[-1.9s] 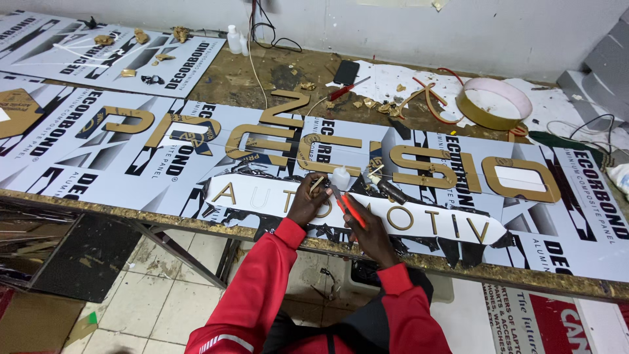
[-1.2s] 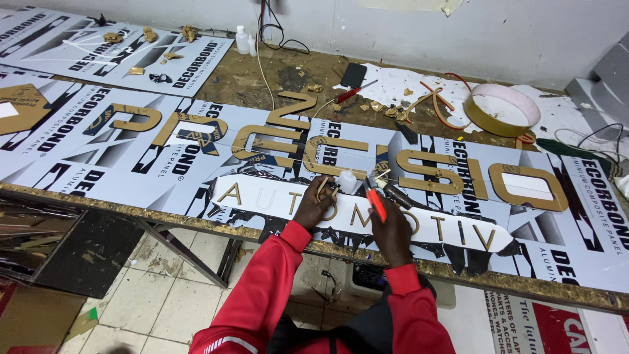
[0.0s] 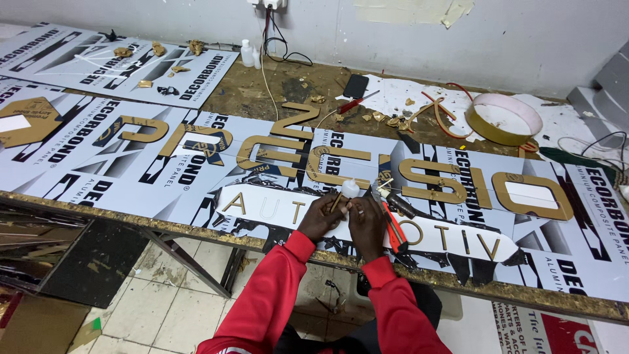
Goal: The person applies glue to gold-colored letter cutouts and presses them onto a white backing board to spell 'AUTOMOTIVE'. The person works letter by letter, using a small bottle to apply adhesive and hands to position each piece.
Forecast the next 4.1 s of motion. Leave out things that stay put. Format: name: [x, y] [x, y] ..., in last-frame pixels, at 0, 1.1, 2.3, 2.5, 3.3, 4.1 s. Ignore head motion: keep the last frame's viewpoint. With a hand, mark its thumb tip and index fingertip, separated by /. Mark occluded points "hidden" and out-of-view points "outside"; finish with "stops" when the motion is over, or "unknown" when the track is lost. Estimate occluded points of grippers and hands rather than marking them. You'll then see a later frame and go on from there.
left hand: [346, 210]/[348, 200] [336, 202]/[338, 186] [334, 199]/[338, 187] [337, 201]/[340, 188] [338, 204]/[341, 191] [325, 191]/[336, 187]
right hand: [351, 204]/[351, 204] [352, 211]/[350, 209] [334, 214]/[335, 214] [337, 214]/[336, 215] [355, 203]/[357, 202] [373, 200]/[369, 191]

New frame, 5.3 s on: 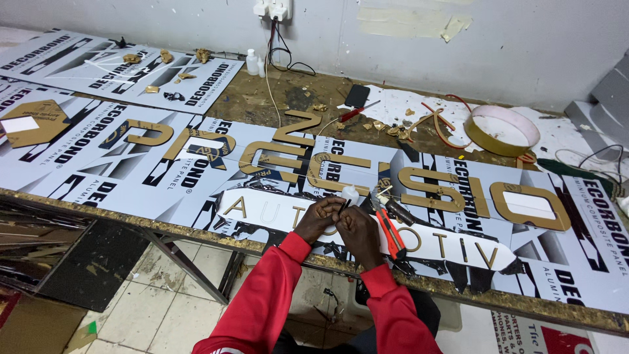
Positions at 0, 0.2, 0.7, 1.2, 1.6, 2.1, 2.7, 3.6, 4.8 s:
small gold letter U: [343, 206] [343, 206] [341, 205] [341, 206] [344, 207] [345, 211] [338, 206] [261, 187] [245, 188]
small translucent glue bottle: [350, 196] [350, 196] [350, 196] [350, 196] [350, 196] [350, 196] [350, 196] [346, 192] [278, 192]
left hand: [341, 215]/[345, 199] [339, 213]/[344, 198] [340, 211]/[343, 197] [340, 212]/[344, 199] [342, 217]/[345, 200] [343, 215]/[346, 202] [335, 205]/[341, 196] [268, 195]/[262, 179] [250, 185]/[250, 179]
right hand: [338, 222]/[342, 223] [341, 218]/[341, 219] [341, 217]/[339, 217] [343, 216]/[340, 221] [341, 221]/[347, 225] [358, 215]/[355, 216] [399, 211]/[405, 206] [343, 194]/[347, 185] [267, 194]/[274, 191]

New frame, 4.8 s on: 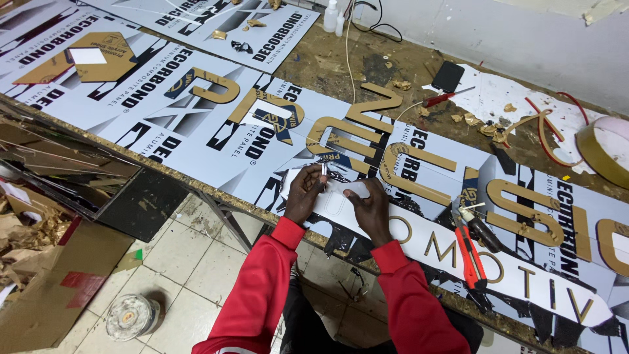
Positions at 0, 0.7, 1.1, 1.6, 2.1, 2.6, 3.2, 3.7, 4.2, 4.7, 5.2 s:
small translucent glue bottle: [357, 190] [359, 191] [355, 189] [353, 187] [352, 185] [348, 185] [347, 188] [347, 185] [343, 189] [344, 196] [340, 199]
right hand: [344, 189]/[351, 186] [349, 190]/[355, 187] [345, 186]/[352, 184] [344, 183]/[354, 182] [341, 182]/[352, 180] [340, 182]/[348, 181] [339, 184]/[349, 185] [339, 182]/[348, 182] [333, 187]/[342, 184] [335, 195]/[344, 190] [331, 197]/[338, 192]

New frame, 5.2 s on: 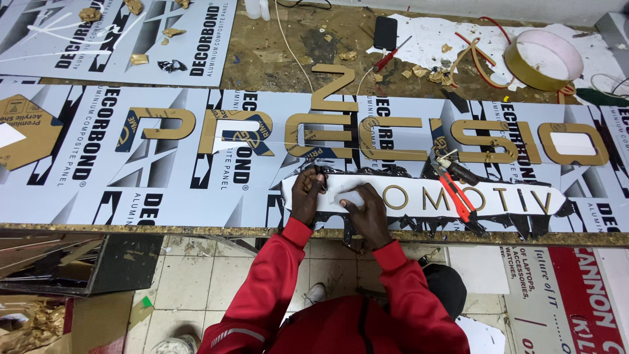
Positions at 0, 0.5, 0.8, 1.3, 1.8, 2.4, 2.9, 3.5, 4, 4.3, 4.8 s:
small gold letter U: [320, 180] [321, 181] [320, 181] [321, 181] [321, 181] [321, 182] [321, 182] [322, 180] [323, 182] [326, 181] [384, 165]
small translucent glue bottle: [350, 199] [356, 202] [362, 200] [363, 196] [363, 190] [362, 185] [377, 177] [373, 161] stops
dark brown spray bottle: [463, 173] [463, 173] [463, 173] [463, 173] [463, 173] [463, 173] [463, 173] [463, 173] [463, 173] [452, 171] [484, 162]
left hand: [319, 176]/[318, 170] [319, 176]/[318, 171] [320, 177]/[319, 170] [319, 177]/[319, 171] [320, 177]/[320, 171] [321, 178]/[320, 171] [322, 178]/[320, 171] [323, 176]/[321, 169] [315, 177]/[323, 168] [318, 180]/[327, 170] [373, 160]/[388, 153]
right hand: [340, 199]/[345, 192] [346, 204]/[353, 199] [353, 199]/[360, 194] [352, 196]/[357, 189] [353, 191]/[359, 185] [352, 182]/[358, 178] [376, 178]/[379, 175] [368, 165]/[374, 152] [417, 169]/[426, 150] [447, 175]/[452, 161] [505, 145]/[493, 140]

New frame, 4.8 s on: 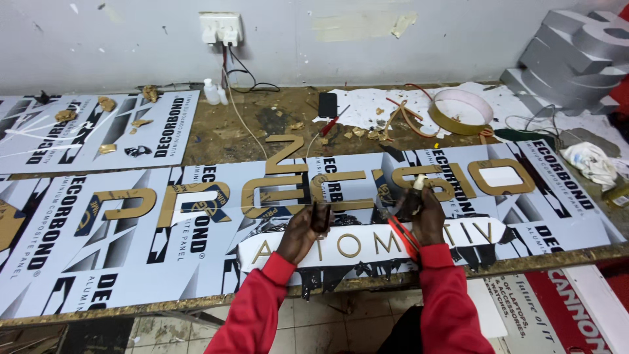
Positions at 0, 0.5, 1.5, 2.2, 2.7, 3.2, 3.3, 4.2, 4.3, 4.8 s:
small gold letter U: [320, 217] [374, 176] [405, 183] [356, 204] [332, 206] [307, 228] [303, 233] [293, 248] stops
dark brown spray bottle: [410, 204] [428, 220] [452, 228] [405, 209] [413, 206] stops
left hand: [309, 214]/[324, 206] [362, 169]/[380, 166] [399, 175]/[411, 174] [365, 199]/[360, 186] [336, 207]/[326, 190] [302, 230]/[297, 214] [296, 234]/[290, 218] [287, 250]/[285, 238] [287, 250]/[285, 237] [277, 245]/[283, 238]
right hand: [423, 188]/[413, 184] [440, 202]/[421, 220] [464, 208]/[441, 227] [408, 189]/[420, 175] [342, 217]/[342, 201] [319, 235]/[317, 214] [314, 237]/[313, 217] [297, 263]/[299, 237] stops

